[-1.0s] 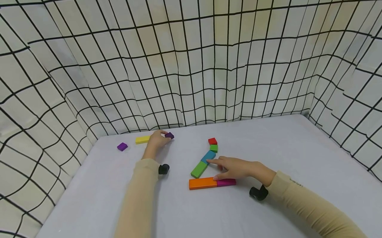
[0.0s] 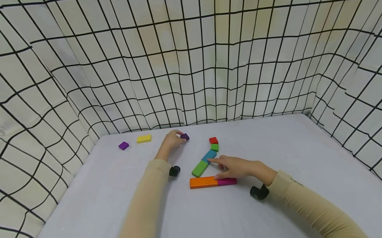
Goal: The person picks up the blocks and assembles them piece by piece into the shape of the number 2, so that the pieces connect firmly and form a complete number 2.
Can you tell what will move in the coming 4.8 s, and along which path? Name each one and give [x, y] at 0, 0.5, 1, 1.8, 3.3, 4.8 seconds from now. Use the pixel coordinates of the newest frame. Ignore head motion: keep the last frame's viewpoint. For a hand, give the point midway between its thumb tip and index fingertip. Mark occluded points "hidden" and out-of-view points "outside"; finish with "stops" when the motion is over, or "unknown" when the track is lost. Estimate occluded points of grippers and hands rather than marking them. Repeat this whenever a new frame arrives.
dark purple square block: [185, 137] [190, 134] [192, 134] [197, 134] [204, 137] [207, 136]
left hand: [177, 137] [182, 135] [184, 135] [189, 135] [196, 138] [196, 137]

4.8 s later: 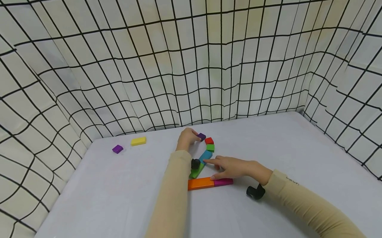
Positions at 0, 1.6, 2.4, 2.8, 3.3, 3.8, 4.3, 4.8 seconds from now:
left hand: [191, 138] [193, 136] [190, 136] [191, 137] [192, 136] [189, 132] [177, 128] [162, 128]

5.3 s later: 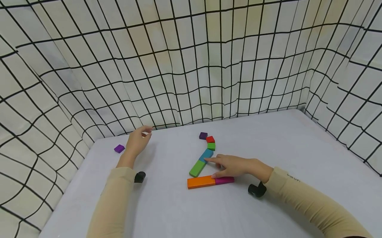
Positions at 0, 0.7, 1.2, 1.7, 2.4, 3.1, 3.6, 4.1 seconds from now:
yellow rectangular block: [140, 140] [140, 140] [141, 140] [142, 143] [145, 141] [154, 138] [163, 138] [172, 136]
left hand: [145, 131] [133, 138] [134, 141] [135, 143] [138, 140] [147, 137] [156, 138] [164, 136]

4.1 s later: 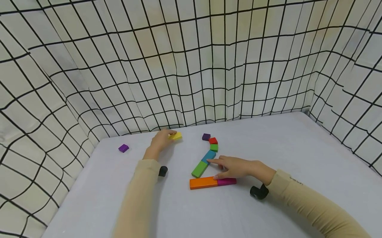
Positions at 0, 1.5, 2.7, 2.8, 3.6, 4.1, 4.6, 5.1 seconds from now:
yellow rectangular block: [175, 137] [192, 138] stops
left hand: [167, 136] [184, 137] [187, 138] [187, 138] [188, 137] [185, 132] [170, 127] [159, 127]

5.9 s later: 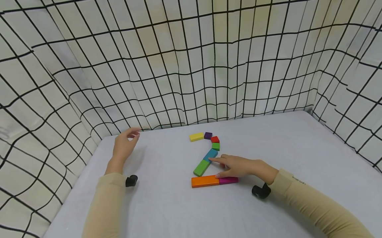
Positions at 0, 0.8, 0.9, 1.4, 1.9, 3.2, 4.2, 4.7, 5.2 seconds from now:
bright purple square block: [126, 146] [126, 146] [126, 146] [126, 146] [127, 146] [128, 141] [148, 136] [159, 136] [170, 136]
left hand: [132, 132] [114, 144] [115, 145] [117, 147] [119, 148] [120, 142] [140, 136] [150, 136] [161, 136]

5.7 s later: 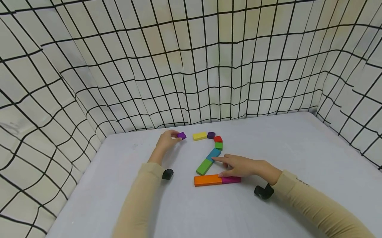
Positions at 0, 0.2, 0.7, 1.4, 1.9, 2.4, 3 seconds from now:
bright purple square block: [181, 136] [183, 135] [187, 137] [188, 137] stops
left hand: [173, 136] [175, 136] [178, 137] [179, 138] stops

